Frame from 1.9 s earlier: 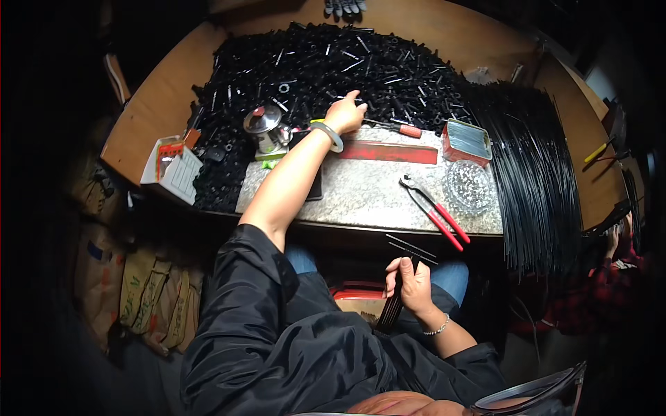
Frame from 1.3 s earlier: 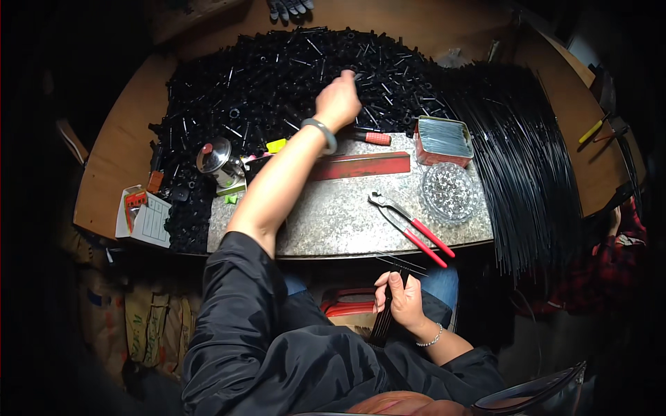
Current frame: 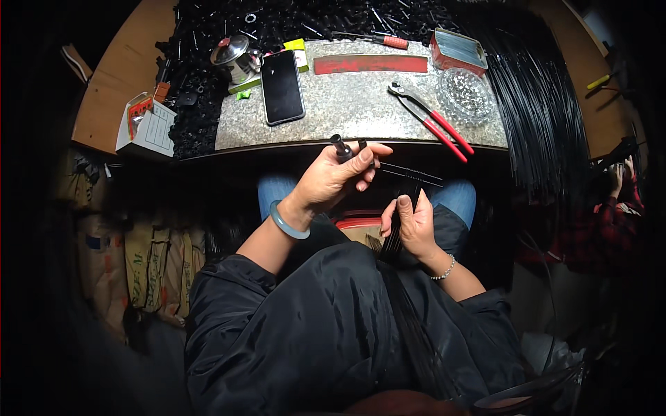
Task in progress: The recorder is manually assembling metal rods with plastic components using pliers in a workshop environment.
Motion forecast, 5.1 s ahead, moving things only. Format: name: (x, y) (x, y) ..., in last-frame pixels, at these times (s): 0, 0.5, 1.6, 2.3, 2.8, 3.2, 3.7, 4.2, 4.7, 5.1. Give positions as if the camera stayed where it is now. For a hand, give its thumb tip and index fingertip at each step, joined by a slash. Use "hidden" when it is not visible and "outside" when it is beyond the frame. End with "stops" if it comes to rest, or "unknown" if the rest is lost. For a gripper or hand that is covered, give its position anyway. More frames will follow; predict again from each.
black plastic flared sleeve: (341, 149) (345, 146) (344, 162) (335, 174) (338, 176) (345, 168) (349, 161) (349, 166) (351, 189) (316, 145)
small black plastic tube: (363, 147) (377, 167) (381, 162) (382, 160) (380, 165) (381, 164) (386, 160) (385, 165) (390, 158) (394, 156)
left hand: (372, 154)/(387, 155) (371, 150)/(383, 153) (377, 163)/(389, 161) (373, 174)/(383, 156) (377, 182)/(383, 162) (376, 179)/(382, 169) (380, 173)/(382, 169) (379, 179)/(383, 174) (378, 175)/(375, 172) (339, 145)/(343, 129)
right hand: (404, 194)/(394, 191) (395, 197)/(385, 200) (389, 195)/(375, 195) (386, 194)/(373, 182) (393, 191)/(374, 196) (398, 186)/(374, 196) (404, 182)/(374, 204) (401, 182)/(373, 218) (405, 179)/(382, 212) (405, 177)/(383, 211)

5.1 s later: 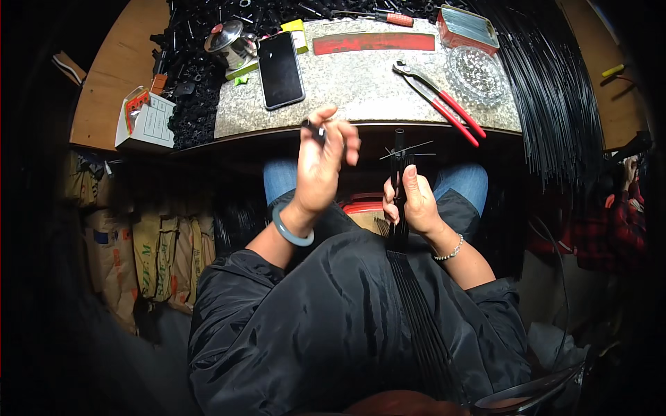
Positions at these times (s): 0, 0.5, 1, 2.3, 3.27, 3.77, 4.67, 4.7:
bundle of black metal ribs with tie wires: (399, 239) (395, 238) (396, 238) (397, 237) (400, 196) (403, 148) (373, 150) (373, 150)
black plastic flared sleeve: (314, 132) (376, 103) (390, 117) (397, 132) (418, 105) (410, 76) (388, 87) (389, 87)
left hand: (338, 131)/(343, 113) (370, 96)/(391, 100) (388, 114)/(397, 111) (398, 178)/(404, 139) (391, 129)/(416, 129) (368, 112)/(401, 107) (383, 121)/(379, 104) (384, 122)/(379, 104)
right hand: (411, 164)/(388, 199) (406, 165)/(384, 200) (406, 166)/(384, 199) (414, 170)/(390, 203) (422, 148)/(386, 178) (414, 128)/(388, 153) (393, 140)/(389, 135) (392, 141)/(390, 134)

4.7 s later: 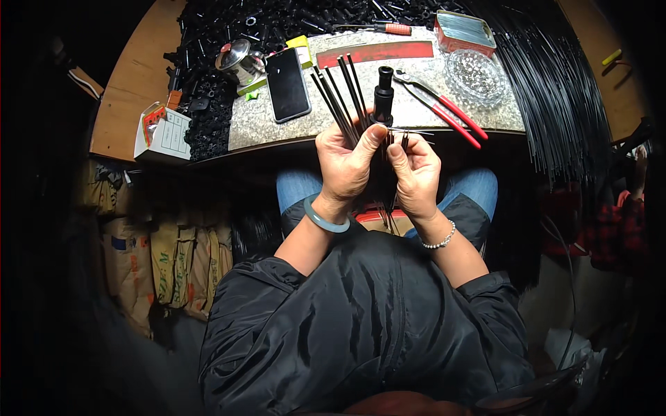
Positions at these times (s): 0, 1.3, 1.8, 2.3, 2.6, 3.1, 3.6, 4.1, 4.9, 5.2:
bundle of black metal ribs with tie wires: (373, 156) (373, 159) (373, 161) (376, 164) (375, 167) (376, 166) (376, 164) (356, 148) (350, 160) (354, 163)
black plastic flared sleeve: (384, 96) (381, 98) (376, 96) (371, 100) (371, 105) (368, 107) (373, 110) (328, 101) (338, 111) (353, 122)
left hand: (380, 128)/(376, 112) (376, 130)/(377, 108) (379, 128)/(366, 109) (382, 131)/(370, 109) (378, 138)/(377, 116) (373, 143)/(371, 112) (368, 140)/(385, 120) (386, 144)/(398, 122) (380, 139)/(393, 118) (379, 140)/(392, 114)
right hand: (390, 147)/(389, 140) (386, 141)/(382, 142) (386, 144)/(386, 141) (387, 144)/(385, 141) (385, 145)/(381, 140) (389, 142)/(380, 135) (387, 140)/(380, 137) (359, 182)/(365, 167) (384, 156)/(390, 152) (397, 151)/(399, 152)

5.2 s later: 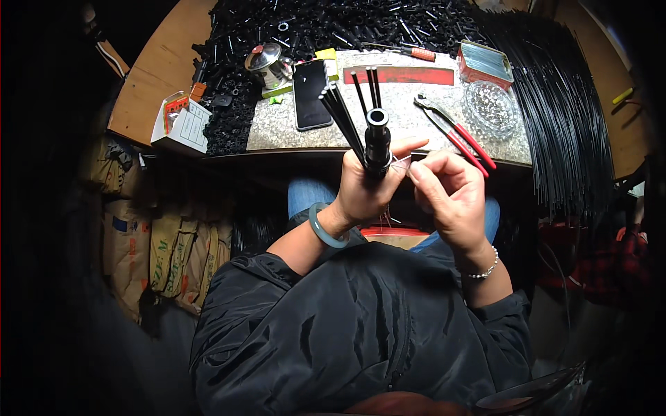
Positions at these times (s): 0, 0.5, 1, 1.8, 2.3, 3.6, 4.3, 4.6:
bundle of black metal ribs with tie wires: (375, 179) (355, 163) (354, 154) (354, 170) (358, 171) (364, 170) (377, 178) (353, 173)
red-handled pliers: (455, 131) (447, 125) (443, 179) (422, 193) (417, 221) (451, 155) (433, 147) (433, 166)
black plastic flared sleeve: (378, 140) (346, 116) (351, 102) (354, 126) (357, 134) (357, 126) (384, 144) (349, 133)
left hand: (400, 160)/(414, 137) (387, 133)/(398, 117) (379, 129)/(388, 109) (384, 155)/(397, 130) (386, 161)/(401, 142) (392, 152)/(404, 134) (414, 165)/(412, 139) (383, 147)/(389, 129)
right hand: (416, 172)/(418, 174) (464, 148)/(473, 148) (470, 209)/(475, 188) (446, 224)/(454, 182) (437, 285)/(419, 245) (412, 192)/(415, 177) (388, 180)/(394, 167) (431, 209)/(425, 203)

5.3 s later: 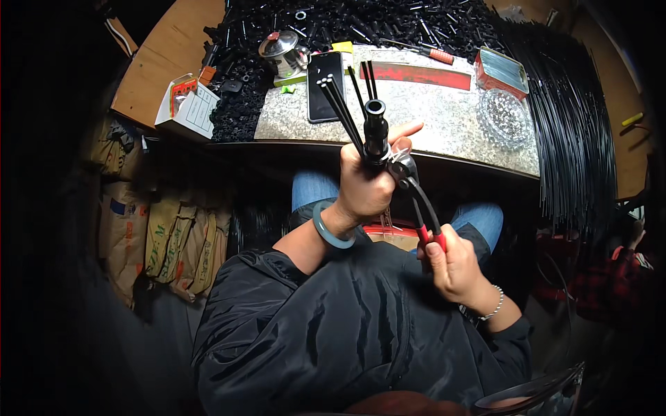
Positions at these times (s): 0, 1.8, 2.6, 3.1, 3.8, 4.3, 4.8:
bundle of black metal ribs with tie wires: (374, 170) (363, 162) (367, 179) (371, 174) (358, 166) (377, 166) (389, 174)
red-handled pliers: (420, 206) (442, 175) (425, 213) (425, 206) (461, 162) (501, 113) (445, 210)
black plastic flared sleeve: (376, 130) (365, 116) (374, 143) (377, 133) (358, 129) (384, 128) (401, 133)
left hand: (407, 143)/(416, 124) (393, 136)/(400, 121) (402, 157)/(413, 143) (405, 158)/(418, 142) (394, 145)/(402, 133) (412, 147)/(421, 132) (426, 152)/(433, 136)
right hand: (429, 242)/(429, 243) (467, 202)/(484, 197) (443, 257)/(441, 211) (439, 242)/(432, 193) (465, 190)/(465, 190) (515, 128)/(521, 127) (455, 162)/(456, 151)

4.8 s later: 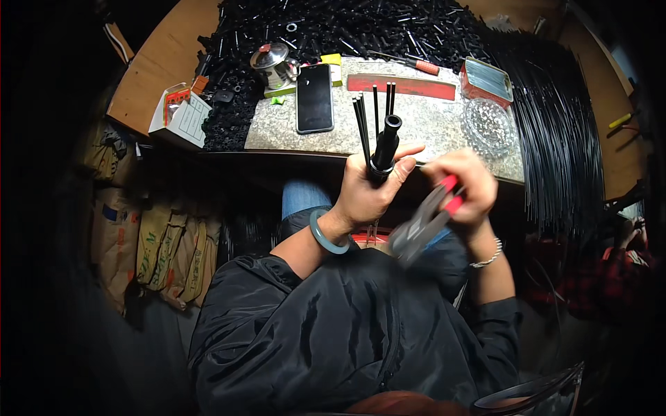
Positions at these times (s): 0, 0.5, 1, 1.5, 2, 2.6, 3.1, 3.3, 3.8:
bundle of black metal ribs with tie wires: (376, 182) (374, 186) (378, 189) (348, 173) (359, 179) (357, 171) (324, 152) (320, 157) (434, 229)
red-handled pliers: (430, 216) (384, 240) (383, 250) (418, 195) (420, 202) (420, 199) (443, 151) (441, 144) (447, 151)
black plastic flared sleeve: (387, 144) (383, 150) (385, 158) (342, 131) (368, 141) (369, 139) (282, 109) (281, 106) (553, 276)
left hand: (411, 161)/(418, 146) (413, 182)/(414, 155) (414, 187)/(417, 156) (378, 152)/(388, 134) (386, 159)/(398, 142) (385, 157)/(400, 145) (334, 111)/(358, 92) (332, 120)/(351, 101) (356, 193)/(386, 216)
right hand: (439, 170)/(440, 160) (390, 193)/(403, 175) (390, 196)/(402, 179) (428, 223)/(415, 199) (438, 235)/(438, 226) (433, 224)/(443, 224) (461, 169)/(466, 148) (455, 167)/(458, 146) (493, 258)/(468, 232)

